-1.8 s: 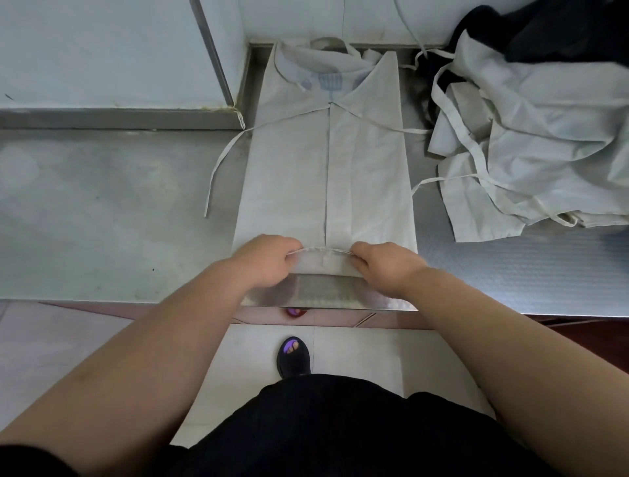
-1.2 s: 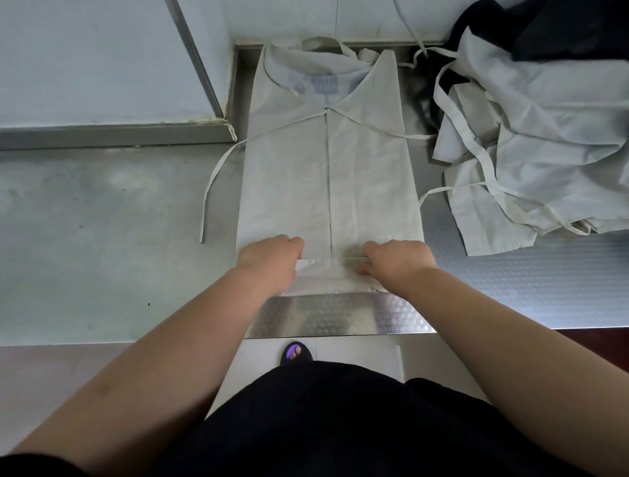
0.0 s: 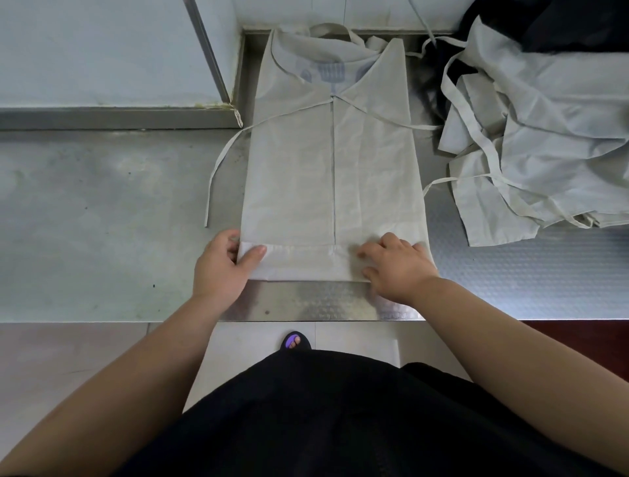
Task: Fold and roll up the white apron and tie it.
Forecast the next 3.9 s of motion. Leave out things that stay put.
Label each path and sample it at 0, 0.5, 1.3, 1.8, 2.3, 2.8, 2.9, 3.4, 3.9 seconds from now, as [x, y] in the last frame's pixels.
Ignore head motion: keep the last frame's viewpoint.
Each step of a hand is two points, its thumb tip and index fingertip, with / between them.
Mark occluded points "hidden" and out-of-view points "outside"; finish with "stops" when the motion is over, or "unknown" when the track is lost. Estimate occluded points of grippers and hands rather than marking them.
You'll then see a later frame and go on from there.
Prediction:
white apron with cooking print: [333, 162] [332, 164] [330, 149] [333, 142] [334, 143] [335, 140] [336, 141] [337, 123] [333, 121]
left hand: [259, 247]/[246, 235] [310, 287]/[298, 267] [278, 227]/[282, 236] [261, 210]/[254, 216] [259, 215]/[248, 218] [296, 226]/[291, 218] [309, 243]/[298, 216] [280, 200]/[274, 204] [264, 186]/[275, 174]
right hand: [364, 262]/[359, 246] [353, 269]/[353, 247] [374, 249]/[370, 250] [383, 217]/[390, 219] [400, 216]/[406, 213] [382, 230]/[376, 213] [366, 242]/[371, 210] [384, 214]/[391, 209] [400, 186]/[380, 172]

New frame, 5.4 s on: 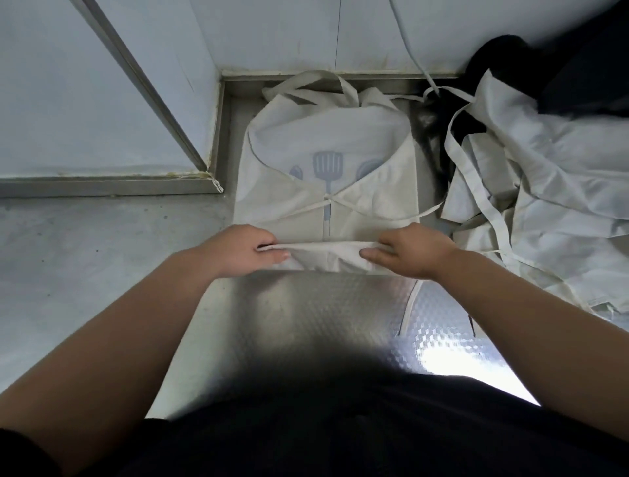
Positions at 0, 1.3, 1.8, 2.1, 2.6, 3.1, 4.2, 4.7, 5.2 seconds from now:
white apron with cooking print: [327, 192] [326, 199] [322, 203] [324, 206] [323, 204] [322, 213] [327, 230] [325, 232] [321, 260]
left hand: [287, 251]/[274, 257] [277, 244]/[269, 241] [266, 247]/[250, 257] [264, 245]/[257, 251] [287, 284]/[269, 255] [264, 240]/[259, 229] [285, 238]/[254, 245] [307, 288]/[300, 234] [288, 254]/[275, 255]
right hand: [363, 250]/[390, 258] [365, 255]/[369, 231] [360, 252]/[387, 252] [376, 256]/[396, 259] [356, 285]/[370, 247] [390, 246]/[370, 231] [362, 241]/[390, 243] [351, 284]/[356, 235] [367, 257]/[370, 242]

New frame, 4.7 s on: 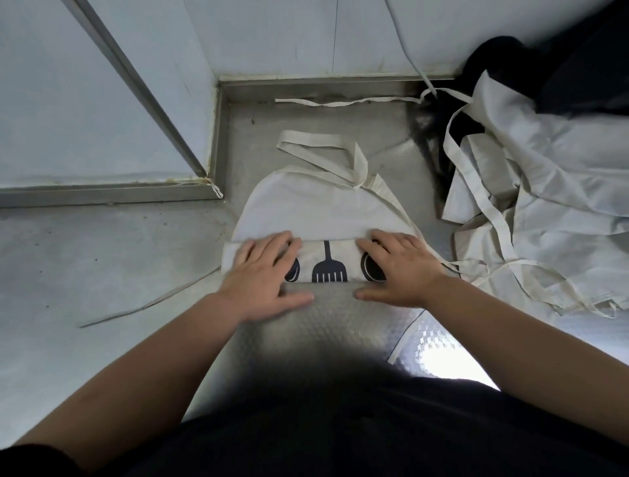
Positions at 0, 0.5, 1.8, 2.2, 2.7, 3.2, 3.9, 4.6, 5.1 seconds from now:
white apron with cooking print: [326, 236] [323, 264] [337, 261] [337, 262] [346, 253] [338, 249] [329, 247] [359, 251] [361, 243]
left hand: [310, 292]/[300, 238] [289, 259]/[276, 260] [295, 249]/[288, 217] [309, 315]/[308, 256] [296, 247]/[304, 233] [315, 251]/[312, 214] [269, 226]/[239, 256] [301, 266]/[308, 252] [309, 253]/[316, 234]
right hand: [354, 288]/[357, 238] [369, 259]/[371, 244] [387, 258]/[393, 253] [367, 297]/[374, 260] [405, 239]/[400, 234] [358, 247]/[372, 216] [356, 257]/[354, 236] [375, 249]/[408, 240] [395, 235]/[411, 239]

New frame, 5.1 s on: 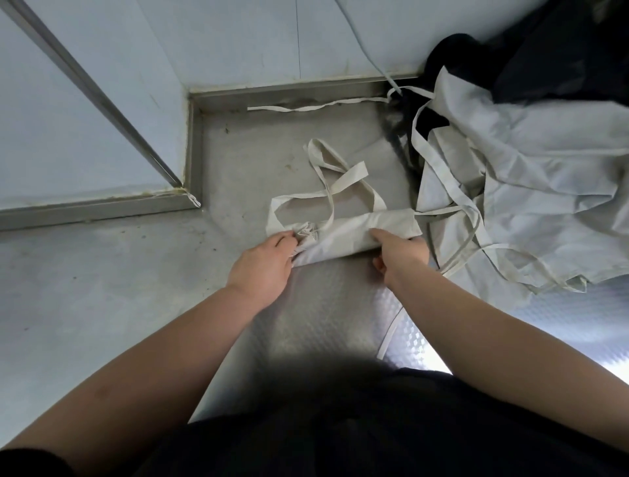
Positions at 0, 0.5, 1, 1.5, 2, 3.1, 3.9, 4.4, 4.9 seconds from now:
white apron with cooking print: [339, 239] [320, 249] [324, 251] [322, 251] [318, 252] [317, 249] [315, 251] [319, 249] [322, 256]
left hand: [288, 252]/[295, 233] [308, 258]/[294, 255] [318, 234]/[318, 234] [318, 229]/[326, 235] [319, 227]/[326, 227] [315, 232]/[319, 240] [313, 233]/[322, 228] [289, 228]/[292, 224] [283, 247]/[287, 248]
right hand: [371, 228]/[387, 231] [354, 260]/[347, 253] [330, 235]/[325, 245] [330, 229]/[332, 248] [316, 238]/[330, 252] [322, 227]/[328, 231] [315, 232]/[326, 250] [345, 230]/[364, 229] [359, 231]/[364, 242]

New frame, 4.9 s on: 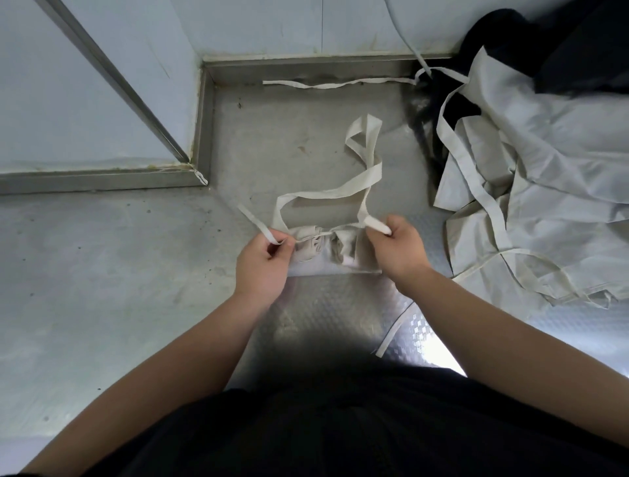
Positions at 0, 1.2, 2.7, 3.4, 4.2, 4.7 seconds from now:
white apron with cooking print: [330, 251] [331, 260] [323, 246] [322, 237] [317, 226] [316, 237]
left hand: [289, 239]/[294, 240] [290, 249]/[281, 256] [287, 236]/[289, 251] [295, 228]/[277, 222] [302, 220]/[282, 197] [311, 223]/[297, 220]
right hand: [371, 228]/[376, 240] [370, 249]/[384, 252] [368, 263]/[354, 249] [349, 224]/[356, 233] [317, 223]/[348, 250] [314, 219]/[325, 217]

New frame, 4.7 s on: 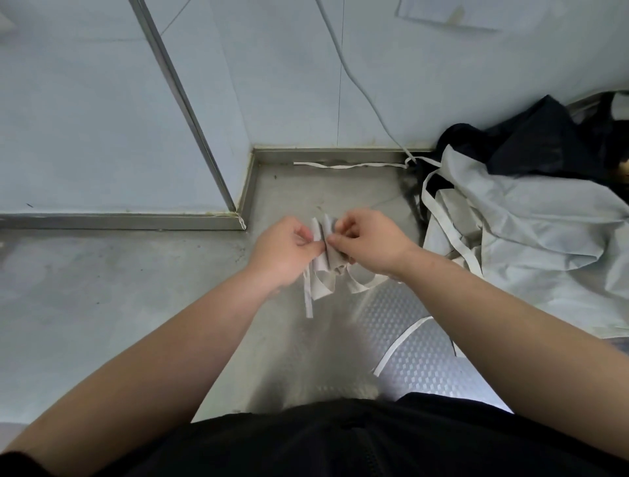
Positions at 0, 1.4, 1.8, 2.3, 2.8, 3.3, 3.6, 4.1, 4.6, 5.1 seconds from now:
white apron with cooking print: [325, 251] [331, 296] [330, 298] [329, 298] [324, 298] [321, 290] [322, 285] [323, 290] [325, 297] [327, 300]
left hand: [323, 242]/[313, 238] [327, 285]/[327, 278] [333, 286]/[329, 281] [324, 280]/[322, 276] [318, 278]/[320, 274] [308, 273]/[314, 271] [290, 275]/[297, 279] [301, 260]/[308, 265] [315, 264]/[319, 274] [319, 281]/[315, 272]
right hand: [325, 237]/[333, 235] [328, 284]/[324, 288] [329, 272]/[338, 283] [327, 281]/[331, 291] [325, 282]/[315, 279] [332, 261]/[332, 273] [351, 259]/[348, 273] [332, 252]/[333, 272] [321, 262]/[319, 270] [320, 272]/[335, 289]

